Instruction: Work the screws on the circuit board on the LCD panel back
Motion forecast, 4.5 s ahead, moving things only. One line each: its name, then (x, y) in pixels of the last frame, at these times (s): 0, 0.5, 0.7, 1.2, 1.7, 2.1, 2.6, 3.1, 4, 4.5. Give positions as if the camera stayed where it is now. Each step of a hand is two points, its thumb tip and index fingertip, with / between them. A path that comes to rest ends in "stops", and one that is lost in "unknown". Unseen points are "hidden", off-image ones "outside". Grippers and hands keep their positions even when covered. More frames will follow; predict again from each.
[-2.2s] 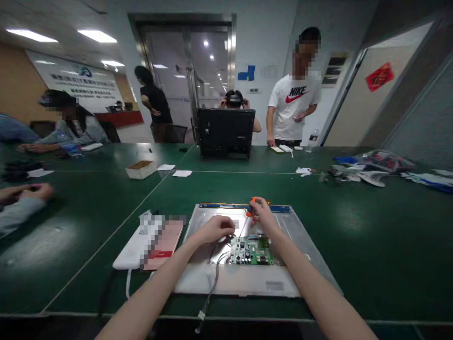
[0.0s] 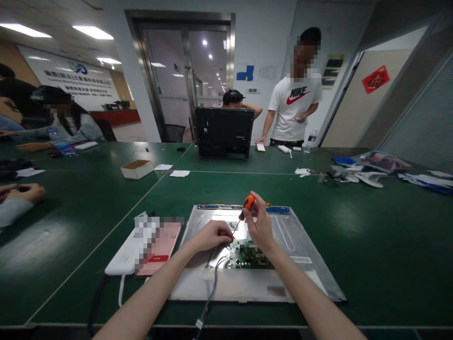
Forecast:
right hand: (245, 210)/(250, 194) (244, 211)/(249, 194) (245, 211)/(250, 195) (242, 214)/(246, 195) (237, 218)/(242, 198) stops

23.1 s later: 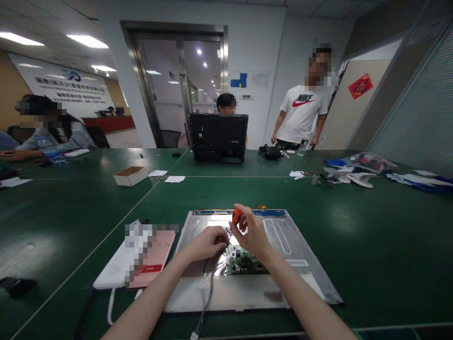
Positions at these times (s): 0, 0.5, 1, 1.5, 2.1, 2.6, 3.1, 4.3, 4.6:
orange-handled screwdriver: (236, 219) (235, 219) (235, 219) (236, 220) (236, 219) (234, 216) (236, 218) (242, 213) (244, 213)
left hand: (224, 244)/(228, 246) (225, 245)/(228, 246) (225, 245)/(229, 246) (225, 245)/(227, 246) (225, 245)/(227, 247) (225, 246)/(228, 248) (225, 241)/(229, 242) (233, 235)/(237, 238) (231, 238)/(236, 240)
right hand: (233, 224)/(234, 206) (235, 225)/(236, 205) (235, 225)/(235, 204) (233, 225)/(234, 206) (232, 223)/(235, 207) (229, 218)/(230, 210) (230, 219)/(232, 210) (236, 214)/(238, 206) (240, 214)/(239, 202)

